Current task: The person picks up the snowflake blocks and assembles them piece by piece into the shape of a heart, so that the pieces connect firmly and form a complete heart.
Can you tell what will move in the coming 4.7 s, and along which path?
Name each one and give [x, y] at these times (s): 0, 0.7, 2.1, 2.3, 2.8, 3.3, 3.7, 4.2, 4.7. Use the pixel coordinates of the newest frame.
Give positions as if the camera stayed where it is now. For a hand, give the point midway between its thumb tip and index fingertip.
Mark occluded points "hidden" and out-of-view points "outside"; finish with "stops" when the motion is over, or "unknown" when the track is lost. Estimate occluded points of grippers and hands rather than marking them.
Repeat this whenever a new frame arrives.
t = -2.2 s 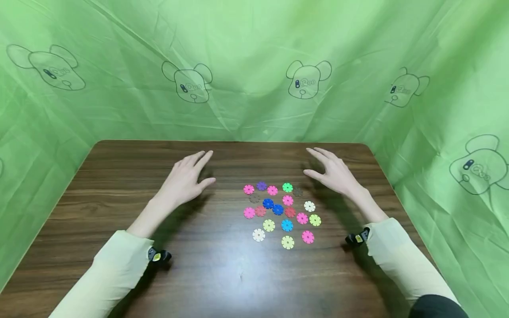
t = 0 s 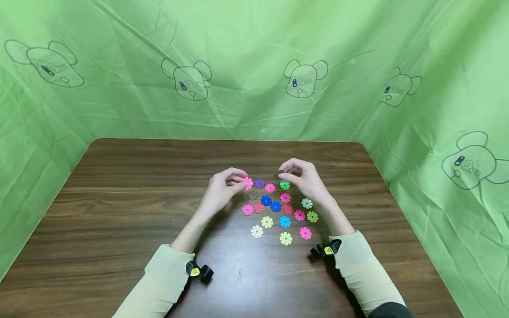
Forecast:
brown snowflake block: [281, 174] [263, 179] [259, 183] [257, 183] [253, 185] [248, 184] [248, 188] [248, 191] [252, 195]
green snowflake block: [285, 185] [285, 185] [285, 185] [285, 185] [285, 185] [284, 182] [284, 178] [273, 174] [260, 180]
right hand: [279, 173] [262, 178] [259, 183] [266, 177] [281, 176] [281, 183] [283, 178] [272, 173] [261, 179]

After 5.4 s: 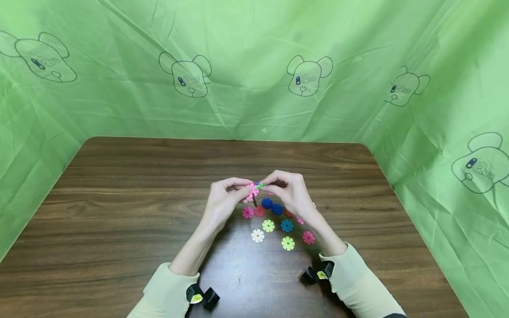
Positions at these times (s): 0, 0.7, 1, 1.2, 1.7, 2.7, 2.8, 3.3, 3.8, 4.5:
pink snowflake block: [252, 191] [250, 184] [242, 180] [238, 177] [240, 180] [240, 179] [241, 179] [245, 180] stops
green snowflake block: [259, 186] [256, 176] [245, 169] [238, 167] [236, 168] [236, 168] [238, 168] [245, 172] stops
pink snowflake block: [287, 200] [287, 200] [287, 200] [287, 200] [286, 199] [282, 186] [279, 183] [269, 178] [269, 177] [265, 180]
left hand: [251, 187] [247, 182] [242, 176] [238, 174] [236, 172] [237, 172] [237, 172] [242, 174] stops
right hand: [258, 188] [268, 175] [276, 177] [280, 182] [284, 197] [280, 184] [278, 181] [269, 177] [269, 175] [265, 179]

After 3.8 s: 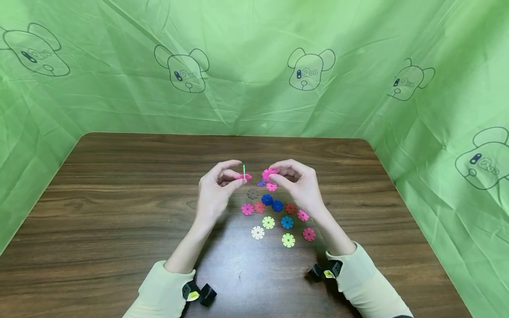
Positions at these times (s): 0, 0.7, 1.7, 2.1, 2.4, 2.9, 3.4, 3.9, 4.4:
pink snowflake block: [244, 178] [246, 181] [247, 205] [242, 199] [242, 196] [243, 193] [243, 195] [242, 195] [246, 199]
brown snowflake block: hidden hidden [252, 195] [245, 190] [243, 187] [243, 185] [243, 186] [243, 187] [246, 190]
green snowflake block: [244, 171] [243, 172] [237, 192] [235, 199] [232, 196] [232, 195] [232, 197] [231, 197] [234, 200]
pink snowflake block: [269, 175] [265, 178] [258, 186] [249, 181] [246, 178] [242, 175] [242, 176] [243, 177] [246, 180]
dark blue snowflake block: [267, 200] [267, 200] [267, 200] [267, 200] [267, 200] [267, 199] [267, 197] [265, 181] [261, 180]
left hand: [241, 172] [245, 173] [252, 186] [245, 182] [241, 178] [239, 177] [239, 178] [239, 178] [243, 180]
right hand: [269, 173] [265, 177] [257, 182] [262, 179] [263, 186] [263, 200] [266, 196] [266, 180] [263, 181]

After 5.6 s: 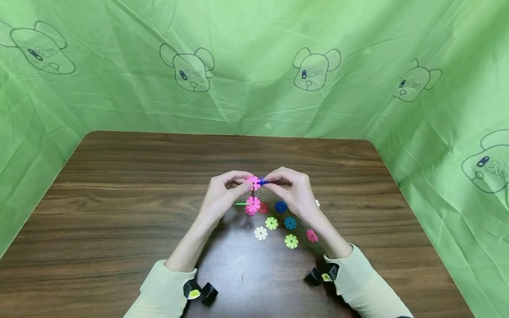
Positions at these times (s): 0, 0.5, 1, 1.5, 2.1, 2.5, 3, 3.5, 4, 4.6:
pink snowflake block: [253, 204] [247, 199] [245, 197] [245, 198] [245, 197] [245, 195] [246, 188] [245, 188] [246, 188] [249, 194]
brown snowflake block: [253, 193] [246, 188] [244, 186] [244, 187] [244, 187] [244, 187] hidden hidden hidden [247, 188]
green snowflake block: [241, 204] [234, 200] [233, 198] [232, 199] [232, 199] [234, 197] [236, 192] [237, 191] [238, 192] [239, 197]
pink snowflake block: [254, 183] [246, 177] stops
pink snowflake block: [274, 188] [274, 188] [274, 188] [274, 187] [275, 188] [273, 181] [271, 176] [269, 177] stops
left hand: [251, 182] [243, 177] [240, 176] [240, 176] [241, 176] [242, 176] [245, 176] stops
right hand: [263, 184] [272, 178] [272, 181] [271, 189] [271, 190] [271, 181] [270, 177] [268, 176] stops

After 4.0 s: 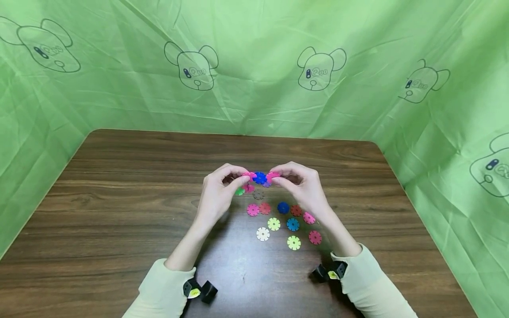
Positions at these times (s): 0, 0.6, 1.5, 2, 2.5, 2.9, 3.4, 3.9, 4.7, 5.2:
pink snowflake block: [249, 188] [252, 194] [248, 191] [243, 190] [243, 190] [244, 190] [248, 192] [253, 194] [257, 198] [257, 200]
brown snowflake block: hidden [250, 188] [244, 183] [240, 181] [240, 181] [240, 181] [243, 183] [248, 186] [251, 191] [250, 193]
green snowflake block: [240, 192] [241, 197] [237, 196] [233, 194] [232, 195] [234, 195] [237, 198] [243, 201] [249, 205] [249, 208]
pink snowflake block: [250, 176] [249, 176] [242, 172] [237, 170] [237, 170] [237, 171] [239, 173] [244, 176] [246, 180] [244, 182]
dark blue snowflake block: [260, 178] [260, 178] [251, 169] [246, 167] [246, 167] [246, 167] [248, 169] [253, 172] [255, 174] [254, 177]
pink snowflake block: [273, 177] [269, 176] [260, 166] [255, 165] [254, 165] [255, 164] [256, 166] [260, 168] stops
purple snowflake block: [267, 185] [267, 185] [267, 185] [265, 182] [267, 182] [272, 175] [276, 172] [273, 172] stops
left hand: [248, 176] [249, 177] [240, 173] [235, 170] [234, 169] [235, 170] [238, 171] [245, 170] [251, 174] [254, 174]
right hand: [271, 177] [268, 177] [271, 168] [262, 180] [263, 184] [270, 175] [275, 173] [273, 173] [272, 173] [271, 177]

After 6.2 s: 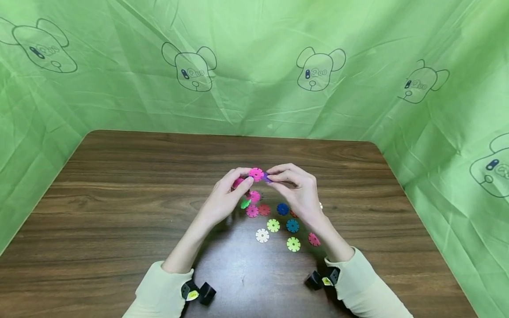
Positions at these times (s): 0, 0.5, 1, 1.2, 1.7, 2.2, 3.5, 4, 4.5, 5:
pink snowflake block: [254, 196] [255, 194] [255, 196] [255, 196] [246, 189] [239, 188] [243, 189] [246, 189] [246, 190] [248, 193]
brown snowflake block: [249, 193] [247, 193] [246, 196] [246, 196] [237, 187] [230, 186] [234, 186] [236, 187] [239, 189] [240, 191]
green snowflake block: [246, 203] [247, 201] [246, 203] [245, 203] [241, 199] [235, 198] [236, 198] [238, 194] [238, 196] [238, 200]
pink snowflake block: [239, 183] hidden hidden hidden [230, 182] [221, 183] [228, 184] hidden hidden hidden
dark blue snowflake block: [250, 182] [249, 186] [248, 190] [248, 190] [232, 175] [223, 173] [231, 177] [236, 179] [238, 182] [240, 183]
pink snowflake block: [256, 174] [255, 178] [257, 182] [257, 181] [237, 167] [228, 163] [238, 168] [243, 172] [246, 174] [248, 175]
purple snowflake block: [266, 178] [264, 179] [266, 185] [265, 184] [249, 167] [239, 161] [249, 169] [254, 173] [256, 175] [257, 177]
brown snowflake block: [257, 196] [257, 196] [257, 196] [257, 196] [257, 196] [257, 196] [268, 177] stops
left hand: [252, 177] [252, 178] [252, 182] [253, 182] [233, 168] [224, 166] [234, 169] [240, 170] [243, 174] [244, 175]
right hand: [266, 182] [264, 184] [262, 184] [261, 184] [259, 178] [251, 192] [264, 180] [269, 175] stops

